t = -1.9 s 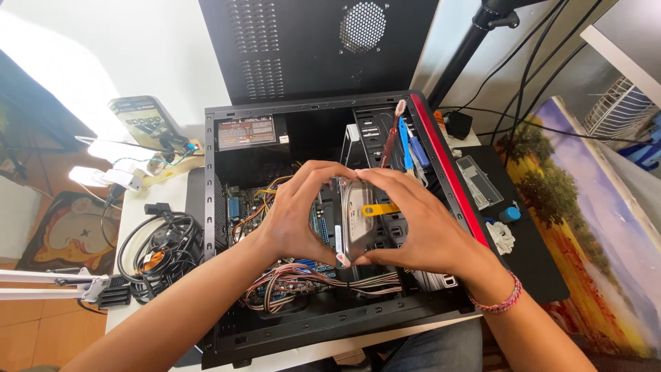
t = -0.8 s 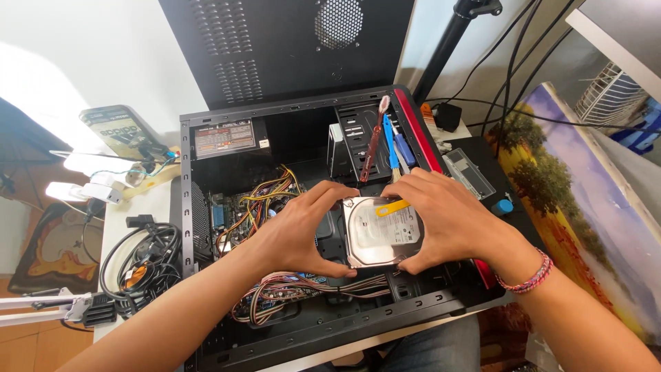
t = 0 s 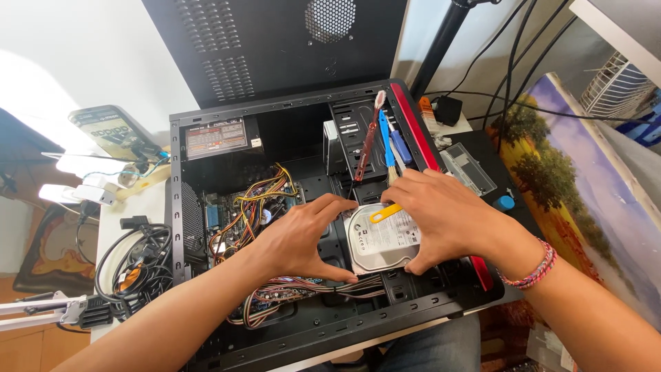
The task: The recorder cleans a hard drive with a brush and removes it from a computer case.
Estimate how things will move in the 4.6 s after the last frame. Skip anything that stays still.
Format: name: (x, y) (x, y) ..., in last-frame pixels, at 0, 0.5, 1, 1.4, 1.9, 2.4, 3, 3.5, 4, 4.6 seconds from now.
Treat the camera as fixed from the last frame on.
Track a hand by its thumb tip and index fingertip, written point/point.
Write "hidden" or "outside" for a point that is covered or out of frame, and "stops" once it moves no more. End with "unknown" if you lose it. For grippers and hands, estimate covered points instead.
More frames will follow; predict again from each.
yellow-handled brush: (396, 209) (406, 211) (442, 160) (443, 181) (390, 187) (386, 206) (402, 219) (393, 225) (390, 244) (393, 255)
left hand: (355, 286)/(352, 206) (362, 285)/(361, 202) (346, 239)/(343, 174) (343, 245)/(347, 200) (334, 219)/(329, 208) (330, 240)/(332, 219) (337, 245)/(336, 223) (338, 244)/(337, 223) (336, 242)/(336, 222) (336, 269)/(334, 222)
right hand: (414, 267)/(385, 201) (415, 273)/(388, 197) (435, 168)/(421, 156) (436, 172)/(422, 187) (382, 190)/(376, 187) (380, 209)/(383, 202) (403, 220)/(396, 212) (393, 226)/(387, 218) (389, 242)/(384, 242) (394, 249)/(388, 253)

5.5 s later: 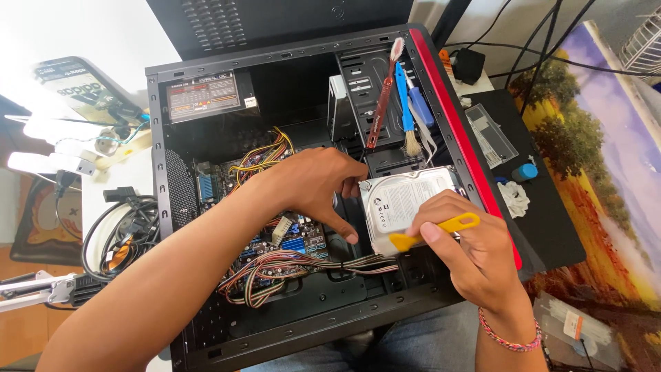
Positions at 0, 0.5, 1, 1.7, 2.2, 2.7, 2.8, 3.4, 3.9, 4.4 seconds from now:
silver hard drive: (409, 209) (409, 209) (408, 209) (425, 208) (420, 210) (408, 212) stops
yellow-handled brush: (427, 232) (423, 228) (463, 215) (509, 203) (469, 188) (440, 160) (425, 165) (437, 160) (432, 169) (425, 177)
left hand: (350, 244)/(346, 193) (350, 244)/(347, 193) (379, 258)/(360, 173) (399, 252)/(408, 168) (400, 261)/(408, 165) (362, 231)/(348, 183) (361, 230)/(349, 183) (360, 229)/(351, 182) (360, 228)/(355, 181) (355, 238)/(358, 181)
right hand: (426, 225)/(418, 232) (422, 221)/(416, 230) (467, 204)/(451, 212) (530, 193)/(503, 198) (469, 187)/(459, 181) (450, 154)/(432, 151) (436, 158)/(416, 159) (447, 146)/(431, 155) (441, 161)/(423, 166) (433, 169)/(418, 172)

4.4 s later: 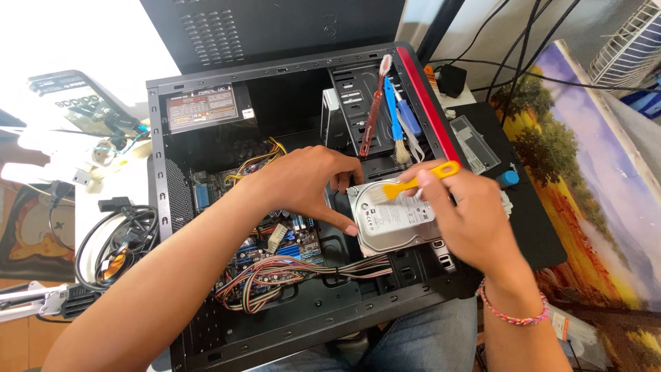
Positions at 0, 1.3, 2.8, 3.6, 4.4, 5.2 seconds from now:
yellow-handled brush: (415, 182) (462, 168) (467, 169) (470, 174) (487, 208) (482, 226)
left hand: (351, 242)/(353, 188) (378, 263)/(388, 174) (383, 268)/(389, 187) (361, 255)/(374, 198) (380, 228)/(386, 207) (380, 229)/(388, 208)
right hand: (423, 175)/(409, 178) (466, 165)/(456, 163) (472, 163)/(464, 163) (476, 169)/(466, 170) (493, 193)/(480, 205) (492, 218)/(477, 216)

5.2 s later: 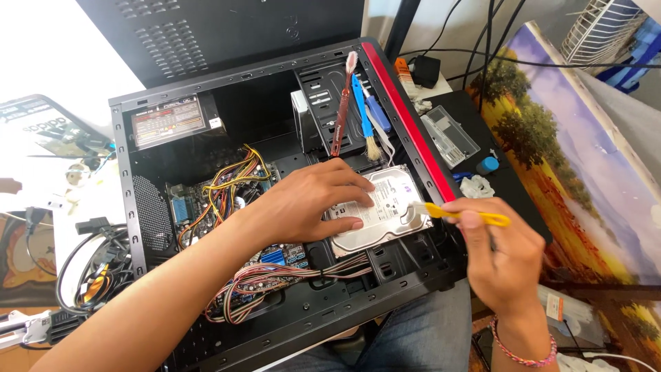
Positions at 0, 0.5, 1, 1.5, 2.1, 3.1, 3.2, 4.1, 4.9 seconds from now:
yellow-handled brush: (459, 215) (444, 232) (427, 251) (461, 231) (481, 227) (437, 235) (442, 231) (350, 221) (407, 181)
left hand: (360, 228)/(367, 206) (359, 229)/(367, 205) (358, 228)/(367, 205) (359, 228)/(366, 205) (360, 225)/(366, 202) (340, 264)/(354, 199) (338, 263)/(353, 199) (320, 252)/(335, 182) (323, 257)/(341, 182)
right hand: (467, 207)/(453, 206) (450, 226)/(437, 224) (432, 247)/(419, 246) (465, 223)/(454, 223) (489, 217)/(470, 217) (437, 233)/(428, 228) (447, 229)/(433, 217) (350, 234)/(340, 217) (411, 176)/(399, 163)

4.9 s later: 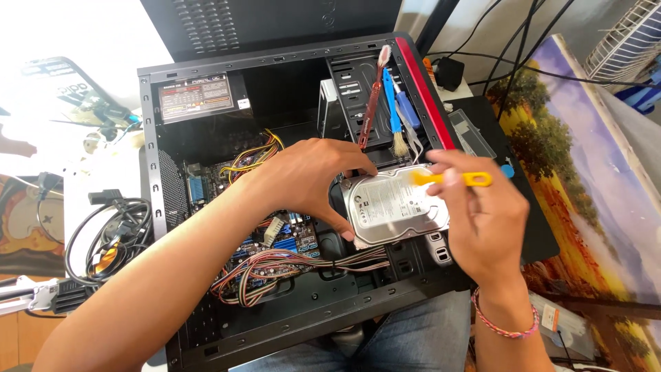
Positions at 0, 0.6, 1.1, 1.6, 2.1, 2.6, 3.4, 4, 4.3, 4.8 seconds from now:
yellow-handled brush: (444, 179) (404, 174) (406, 180) (459, 170) (466, 176) (406, 199) (379, 203) (404, 189) (400, 185) (440, 171)
left hand: (347, 246)/(370, 174) (347, 243)/(372, 150) (347, 246)/(374, 151) (353, 250)/(373, 173) stops
right hand: (450, 173)/(438, 159) (407, 175)/(399, 169) (414, 179)/(404, 173) (470, 160)/(454, 163) (464, 170)/(457, 174) (400, 200)/(401, 191) (382, 201)/(371, 198) (409, 183)/(397, 186) (406, 178)/(390, 174) (445, 162)/(436, 164)

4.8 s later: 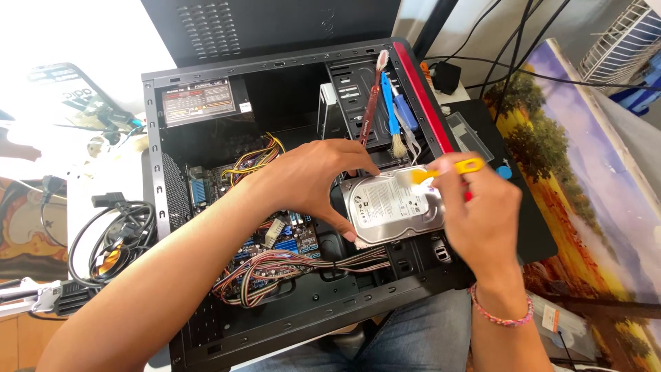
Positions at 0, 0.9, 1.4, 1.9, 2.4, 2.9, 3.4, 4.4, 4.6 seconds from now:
yellow-handled brush: (441, 172) (476, 176) (476, 178) (401, 201) (402, 204) (399, 206) (419, 199) (484, 189) (490, 195)
left hand: (349, 244)/(371, 174) (352, 250)/(371, 177) (352, 249)/(373, 177) (351, 247)/(371, 178) (347, 249)/(373, 178) (350, 251)/(376, 179) (355, 251)/(375, 179) (367, 247)/(386, 183) (366, 248)/(386, 183)
right hand: (446, 162)/(437, 164) (478, 168)/(473, 171) (480, 166)/(472, 170) (405, 199)/(395, 202) (407, 196)/(395, 199) (402, 195)/(394, 199) (428, 189)/(413, 196) (494, 175)/(477, 173) (497, 180)/(479, 180)

